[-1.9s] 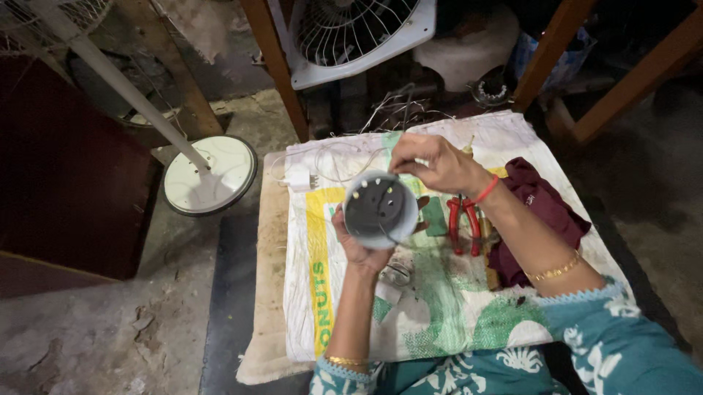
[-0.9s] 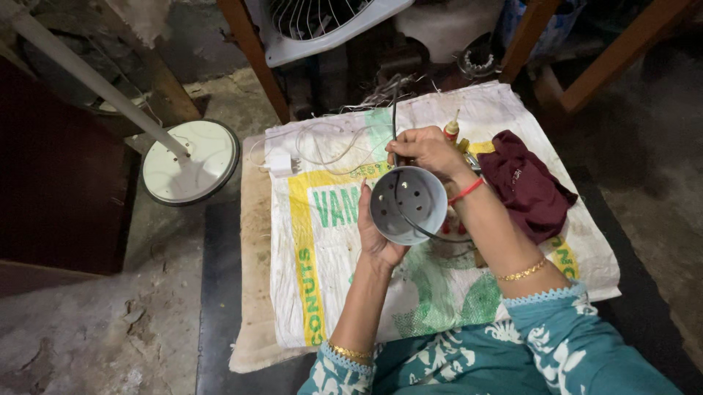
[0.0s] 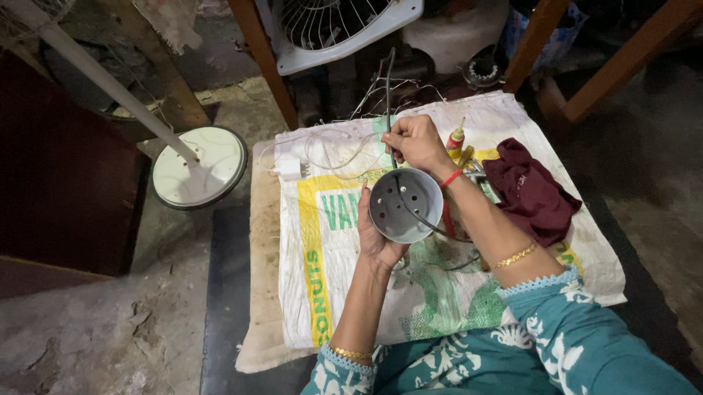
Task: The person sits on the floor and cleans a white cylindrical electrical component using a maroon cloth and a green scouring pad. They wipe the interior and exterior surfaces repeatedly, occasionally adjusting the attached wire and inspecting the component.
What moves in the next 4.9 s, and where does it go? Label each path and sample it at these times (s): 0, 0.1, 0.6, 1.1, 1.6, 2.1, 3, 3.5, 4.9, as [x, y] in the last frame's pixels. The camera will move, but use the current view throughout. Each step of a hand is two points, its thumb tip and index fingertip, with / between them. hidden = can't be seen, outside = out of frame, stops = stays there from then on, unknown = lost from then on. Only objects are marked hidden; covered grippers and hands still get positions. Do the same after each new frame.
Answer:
white cylindrical metal housing: [405, 205] [407, 206] [408, 214] [415, 224] [411, 235] [407, 235] [413, 226] [417, 234] [383, 207]
black electrical cable: [390, 137] [389, 134] [397, 124] [402, 134] [391, 134] [390, 159] [396, 133] [399, 124] [341, 150]
left hand: [363, 189]/[395, 181] [366, 190]/[398, 182] [365, 193]/[396, 182] [372, 202]/[406, 193] [369, 208]/[405, 193] [372, 209]/[396, 203] [371, 204]/[402, 194] [375, 212]/[408, 200] [371, 202]/[377, 178]
right hand: [384, 135]/[388, 143] [385, 127]/[389, 135] [392, 101]/[398, 106] [399, 85]/[405, 88] [383, 97]/[386, 105] [394, 169]/[388, 173] [388, 138]/[392, 148] [391, 123]/[402, 132] [392, 210]/[395, 201]

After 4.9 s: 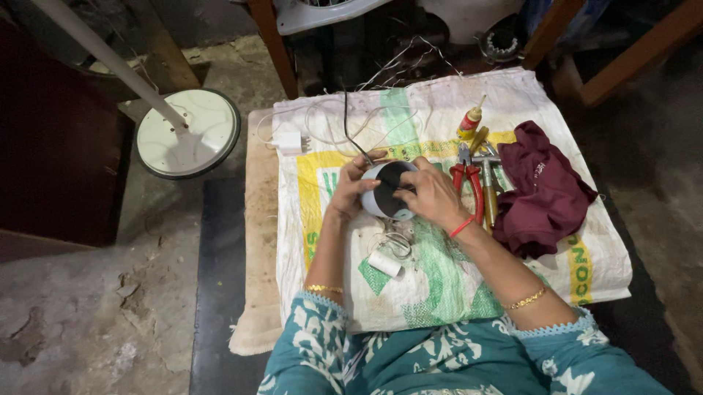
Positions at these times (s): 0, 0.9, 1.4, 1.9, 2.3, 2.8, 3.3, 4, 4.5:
maroon cloth: [544, 189] [544, 189] [544, 189] [544, 189] [544, 189] [544, 189] [532, 187] [471, 216] [475, 217]
left hand: [376, 186]/[384, 159] [368, 194]/[381, 175] [370, 196]/[383, 176] [371, 190]/[372, 149] [369, 191]/[371, 150] [373, 196]/[375, 152] [376, 190]/[377, 157] [384, 199]/[380, 157] [390, 203]/[388, 160]
right hand: [398, 194]/[401, 184] [382, 159]/[385, 158] [378, 168]/[378, 168] [449, 146]/[453, 142] [529, 145]/[551, 143] [467, 189]/[480, 183] [514, 161]/[550, 130] [404, 179]/[417, 150] [418, 180]/[437, 160]

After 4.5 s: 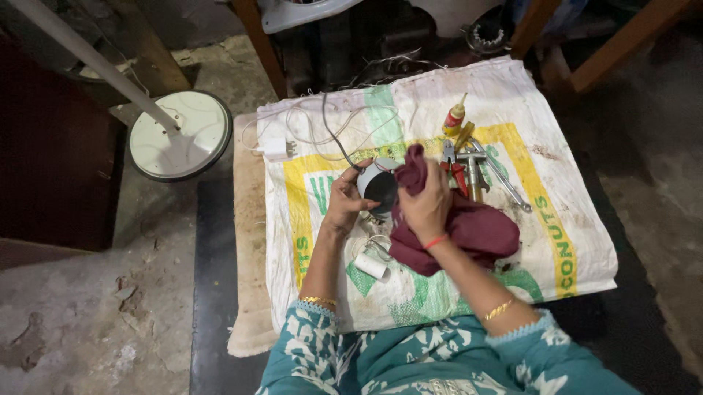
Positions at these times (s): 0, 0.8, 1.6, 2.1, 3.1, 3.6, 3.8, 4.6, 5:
black electrical cable: [326, 126] [315, 145] [316, 142] [320, 135] [315, 143] [313, 144] [314, 141] [317, 138] [311, 142]
maroon cloth: [454, 222] [449, 233] [441, 242] [441, 242] [518, 201] stops
green scouring pad: [417, 187] [417, 187] [417, 187] [417, 187] [418, 176] [409, 173] hidden hidden hidden
left hand: [374, 206]/[370, 162] [348, 167]/[369, 152] [356, 174]/[375, 156] [355, 169]/[370, 149] [361, 181]/[373, 153] [358, 184]/[372, 151] [363, 185]/[372, 152] [357, 178]/[368, 162] [350, 175]/[362, 166]
right hand: [400, 183]/[418, 162] [391, 182]/[403, 150] [371, 225]/[373, 203] [386, 232]/[384, 210] [419, 207]/[421, 187] [436, 194]/[419, 172] [387, 226]/[386, 208] [355, 236]/[373, 216] [370, 229]/[377, 189]

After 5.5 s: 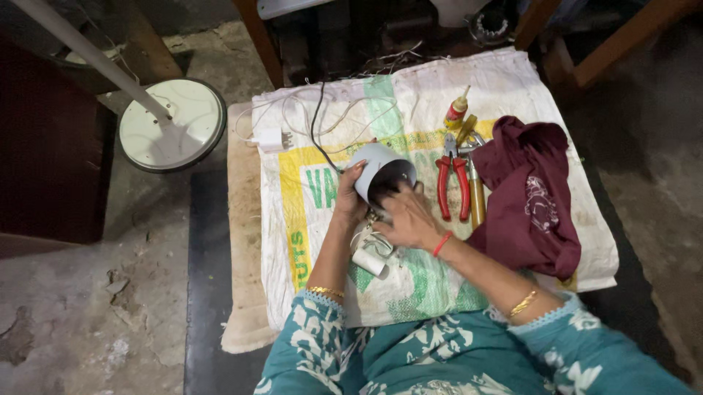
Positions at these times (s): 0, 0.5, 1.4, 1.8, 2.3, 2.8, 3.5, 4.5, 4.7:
black electrical cable: [312, 128] [312, 131] [314, 131] [314, 128] [311, 130] [314, 130] [318, 121] [338, 110] [340, 113]
left hand: [355, 167]/[365, 157] [358, 168]/[367, 155] [367, 170]/[374, 146] [364, 166]/[372, 149] [364, 167]/[371, 146] [365, 166]/[373, 146] [368, 156]/[376, 138] [346, 160]/[358, 147] [347, 162]/[362, 148]
right hand: [375, 226]/[377, 200] [399, 199]/[392, 183] [371, 227]/[379, 212] [370, 225]/[383, 212] [391, 214]/[410, 207] [382, 216]/[386, 180] [382, 205]/[389, 205] [358, 216]/[371, 196] [367, 223]/[371, 190]

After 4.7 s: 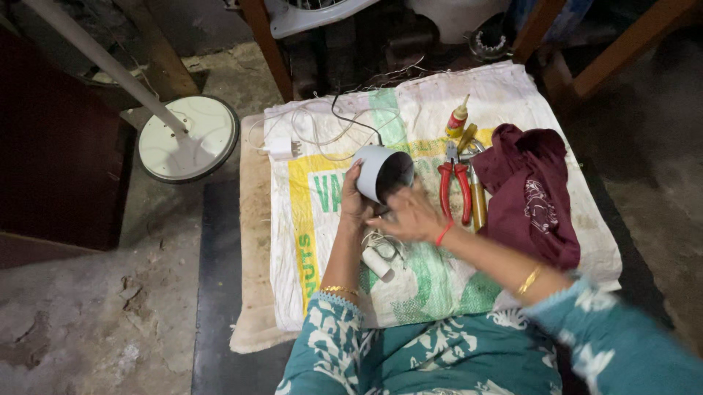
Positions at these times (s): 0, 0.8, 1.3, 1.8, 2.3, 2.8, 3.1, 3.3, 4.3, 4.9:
white cylindrical metal housing: [383, 174] [385, 170] [385, 170] [392, 169] [393, 171] [379, 160] [381, 165] [383, 162] [380, 165] [383, 160]
black electrical cable: [347, 120] [350, 118] [350, 118] [362, 111] [332, 133] [327, 130] stops
left hand: [353, 165]/[367, 153] [362, 162]/[377, 152] [359, 163]/[371, 152] [364, 159]/[377, 142] [374, 139]/[389, 145] [356, 156]/[365, 150] [358, 161]/[367, 154] [358, 162]/[366, 155] [365, 162]/[370, 155] [363, 157]/[369, 149]
right hand: [371, 222]/[375, 191] [403, 205]/[417, 174] [390, 211]/[394, 171] [378, 202]/[391, 201] [428, 176]/[427, 170] [373, 204]/[368, 185] [402, 191]/[396, 181] [384, 199]/[380, 187] [414, 193]/[404, 181] [409, 183]/[401, 173]

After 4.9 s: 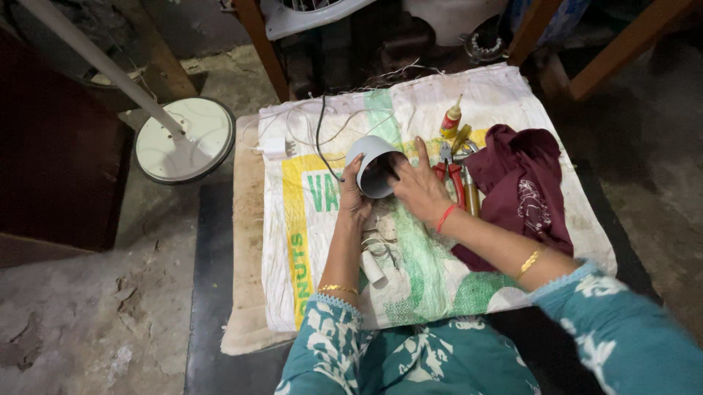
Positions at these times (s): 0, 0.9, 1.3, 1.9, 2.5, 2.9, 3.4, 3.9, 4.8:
white cylindrical metal housing: [376, 167] [376, 161] [379, 163] [370, 164] [372, 169] [375, 171] [360, 163] [373, 164] [375, 174]
black electrical cable: [317, 138] [314, 132] [314, 133] [313, 133] [310, 143] [314, 143] [302, 138] [309, 134] [313, 145]
maroon cloth: [518, 193] [518, 193] [518, 193] [518, 193] [518, 193] [518, 193] [518, 193] [500, 183] [427, 221]
green scouring pad: hidden hidden hidden [441, 162] [386, 180] [389, 184] [393, 190] [447, 194] hidden
left hand: [356, 163]/[361, 156] [352, 156]/[361, 147] [357, 157]/[364, 149] [336, 154]/[365, 147] [348, 171]/[356, 161] [358, 177]/[360, 171] [333, 162]/[353, 153] [340, 156]/[364, 148] [355, 170]/[365, 161]
right hand: [401, 188]/[392, 179] [379, 207]/[371, 189] [384, 196]/[379, 185] [439, 168]/[438, 158] [409, 195]/[388, 179] [372, 210]/[369, 209] [423, 211]/[404, 187] [520, 138]/[530, 139] [387, 221]/[402, 206]

